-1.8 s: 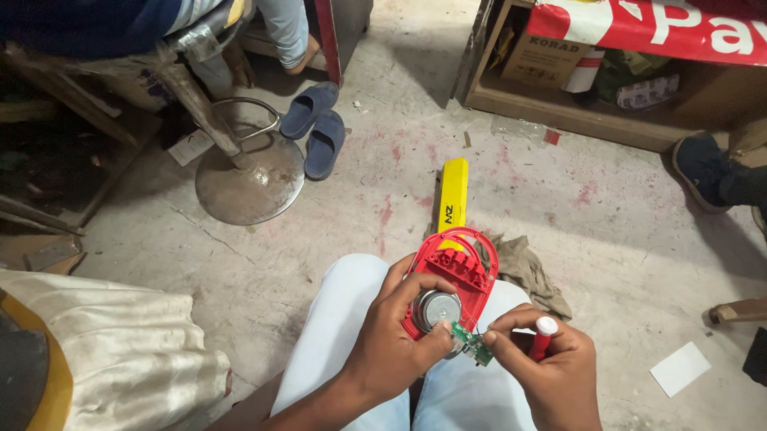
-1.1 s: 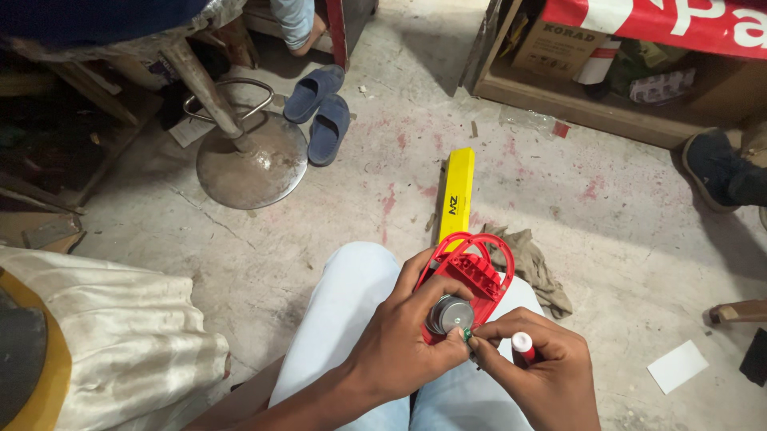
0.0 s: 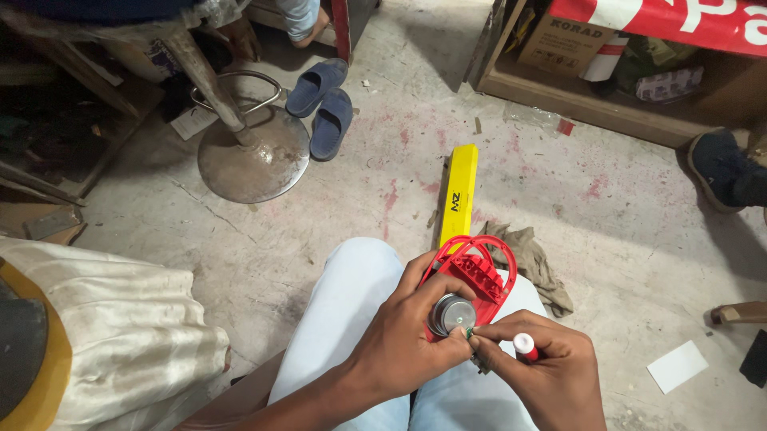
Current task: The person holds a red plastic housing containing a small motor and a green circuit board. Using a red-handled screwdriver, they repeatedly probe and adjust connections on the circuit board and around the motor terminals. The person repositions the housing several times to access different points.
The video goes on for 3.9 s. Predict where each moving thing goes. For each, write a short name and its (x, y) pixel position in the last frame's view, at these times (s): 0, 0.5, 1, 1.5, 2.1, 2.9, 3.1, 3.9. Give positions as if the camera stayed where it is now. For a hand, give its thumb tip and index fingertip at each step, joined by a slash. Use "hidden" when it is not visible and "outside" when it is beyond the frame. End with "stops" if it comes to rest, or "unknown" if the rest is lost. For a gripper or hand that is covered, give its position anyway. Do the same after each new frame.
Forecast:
red plastic housing with motor: (464, 292) (464, 295) (469, 303) (470, 308) (469, 310) (469, 315) stops
green circuit board: (475, 346) (476, 349) (489, 369) (488, 371) (487, 372) (487, 377) stops
red-handled screwdriver: (527, 351) (527, 351) (538, 354) (537, 358) (535, 363) (533, 367) (538, 366) (536, 359)
left hand: (461, 337)/(466, 295) (467, 342)/(466, 295) (468, 348)/(471, 306) (473, 358)/(471, 311) (471, 363)/(471, 313) (470, 368)/(470, 318) stops
right hand: (479, 345)/(477, 335) (482, 348)/(478, 336) (494, 351)/(486, 346) (489, 355)/(484, 353) (488, 362)/(485, 359) stops

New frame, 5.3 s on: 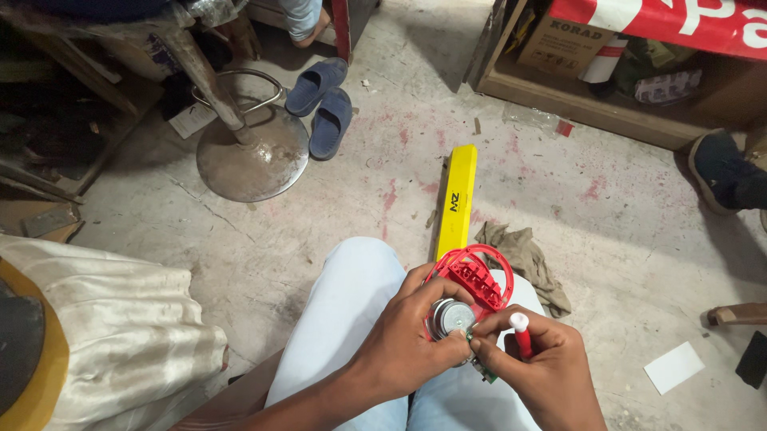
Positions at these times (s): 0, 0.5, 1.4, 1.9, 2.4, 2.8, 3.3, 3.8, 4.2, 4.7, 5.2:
red plastic housing with motor: (464, 299) (465, 298) (472, 304) (475, 311) (482, 331) (482, 330) (496, 368) (493, 310) (494, 308) (496, 315) (496, 319)
green circuit board: (479, 356) (476, 353) (483, 360) (490, 373) (493, 385) (492, 383) (509, 426) (507, 372) stops
red-handled screwdriver: (523, 338) (517, 344) (529, 353) (535, 351) (542, 386) (544, 385) (560, 413) (552, 356) (553, 358) (554, 351) (553, 348)
left hand: (462, 343)/(464, 300) (464, 344)/(466, 301) (473, 352)/(474, 305) (473, 361)/(475, 314) (484, 384)/(485, 333) (482, 382)/(484, 332) (499, 421)/(497, 370) (499, 359)/(494, 314) (499, 353)/(497, 316) (493, 351)/(494, 318) (494, 353)/(497, 322)
right hand: (479, 345)/(480, 337) (478, 348)/(478, 341) (485, 351)/(486, 345) (489, 357)/(491, 353) (497, 380)/(500, 372) (498, 381)/(501, 375) (514, 410)/(518, 404) (501, 359)/(503, 355) (504, 357)/(502, 351) (511, 354)/(508, 346) (510, 355)/(507, 346)

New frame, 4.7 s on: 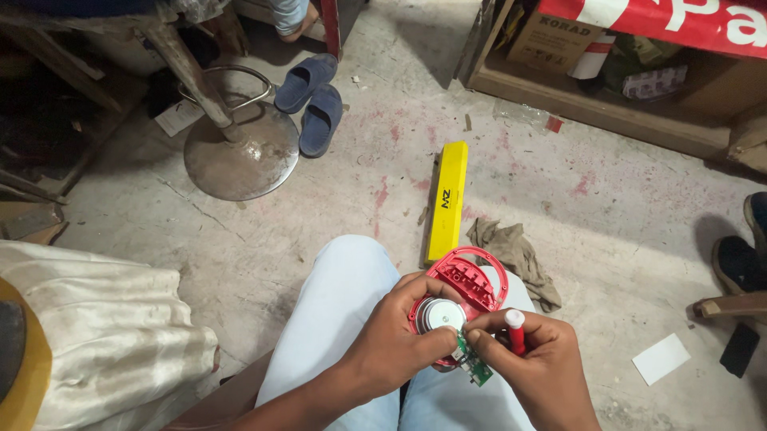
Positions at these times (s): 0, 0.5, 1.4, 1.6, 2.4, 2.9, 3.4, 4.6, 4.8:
green circuit board: (471, 358) (471, 361) (470, 354) (469, 352) (461, 348) (458, 344) (455, 346) (462, 356) (461, 356)
red-handled screwdriver: (516, 334) (515, 331) (512, 342) (511, 341) (509, 347) (500, 354) (503, 353) (515, 336) (514, 336)

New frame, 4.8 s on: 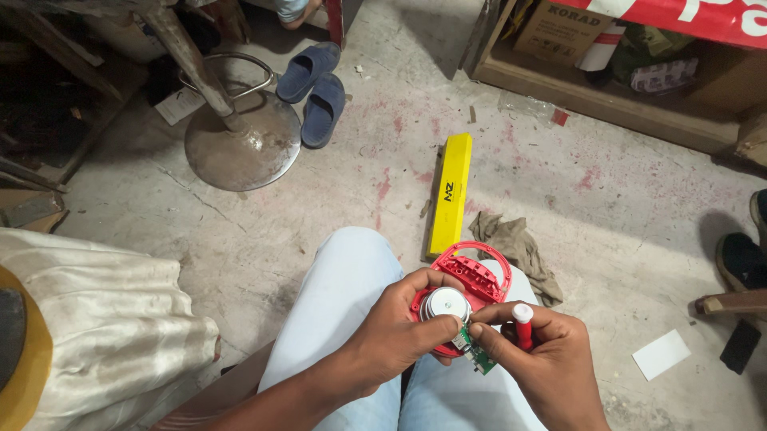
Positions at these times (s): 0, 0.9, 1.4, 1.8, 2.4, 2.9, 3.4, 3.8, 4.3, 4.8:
red plastic housing with motor: (459, 297) (460, 295) (459, 295) (458, 295) (459, 303) (457, 288) (448, 275) (461, 298) stops
green circuit board: (473, 347) (474, 348) (472, 347) (472, 348) (471, 353) (472, 341) (466, 334) (473, 367) stops
red-handled screwdriver: (524, 329) (525, 331) (521, 334) (520, 337) (567, 338) (554, 348) (583, 327) (577, 328) (571, 347) (580, 366)
left hand: (459, 322)/(462, 294) (459, 319)/(462, 292) (459, 321)/(462, 293) (457, 322)/(460, 291) (455, 328)/(459, 297) (451, 322)/(456, 281) (440, 319)/(443, 276) (450, 353)/(455, 300) stops
right hand: (478, 333)/(476, 321) (478, 332)/(476, 320) (479, 334)/(474, 328) (477, 335)/(472, 329) (536, 319)/(522, 309) (563, 312)/(543, 311) (599, 306)/(567, 313) (598, 319)/(577, 312) (579, 347)/(566, 335) (584, 366)/(576, 357)

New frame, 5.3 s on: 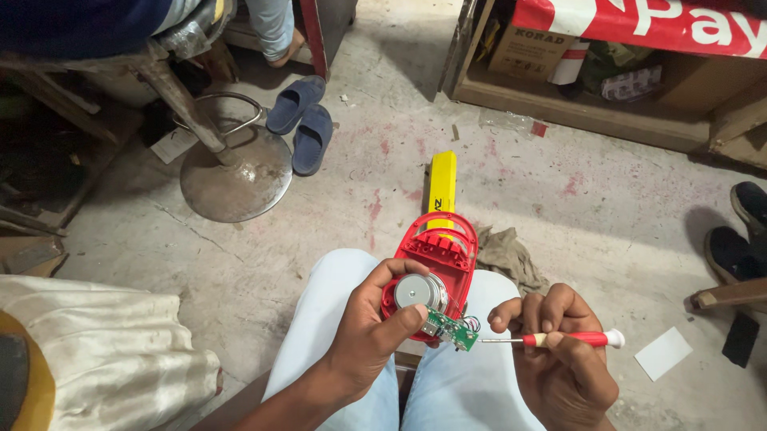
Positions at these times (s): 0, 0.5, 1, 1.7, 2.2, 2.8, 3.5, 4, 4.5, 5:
red-handled screwdriver: (555, 340) (554, 339) (530, 334) (529, 333) (526, 333) (516, 332) (511, 336) (512, 331) stops
left hand: (423, 306)/(427, 273) (423, 304)/(427, 272) (427, 310)/(424, 272) (427, 312)/(423, 271) (435, 324)/(430, 279) (436, 337)/(432, 285) (436, 342)/(432, 293) (438, 336)/(430, 288) (439, 337)/(432, 290) (442, 339)/(435, 292)
right hand: (557, 341)/(550, 330) (553, 338)/(550, 331) (475, 334)/(488, 319) (474, 335)/(488, 321) (469, 336)/(487, 320) (463, 340)/(481, 318) (456, 341)/(479, 324) (458, 338)/(478, 318) stops

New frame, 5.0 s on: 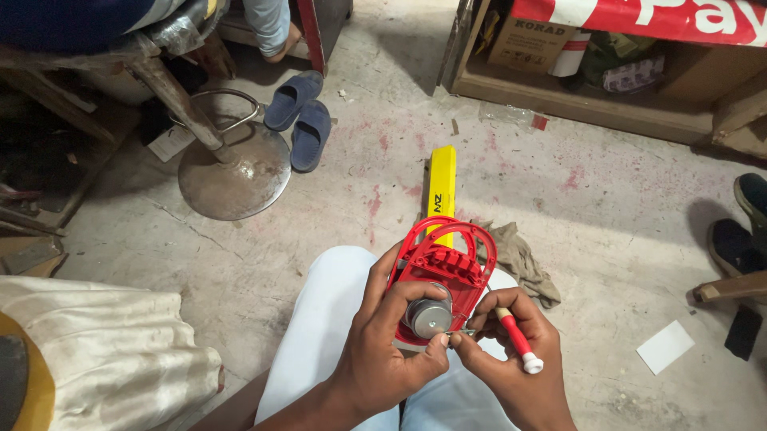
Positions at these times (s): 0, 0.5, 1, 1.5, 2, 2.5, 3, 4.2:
red plastic housing with motor: (440, 286) (439, 287) (435, 281) (417, 276) (416, 295) stops
green circuit board: (458, 335) (457, 335) (454, 332) (443, 317) (439, 320) stops
red-handled screwdriver: (512, 328) (511, 328) (512, 327) (514, 322) (505, 336) (496, 343) stops
left hand: (443, 340)/(437, 292) (441, 340)/(437, 293) (434, 330)/(429, 283) (416, 300)/(413, 270) (412, 301)/(414, 283) (411, 309)/(408, 287) stops

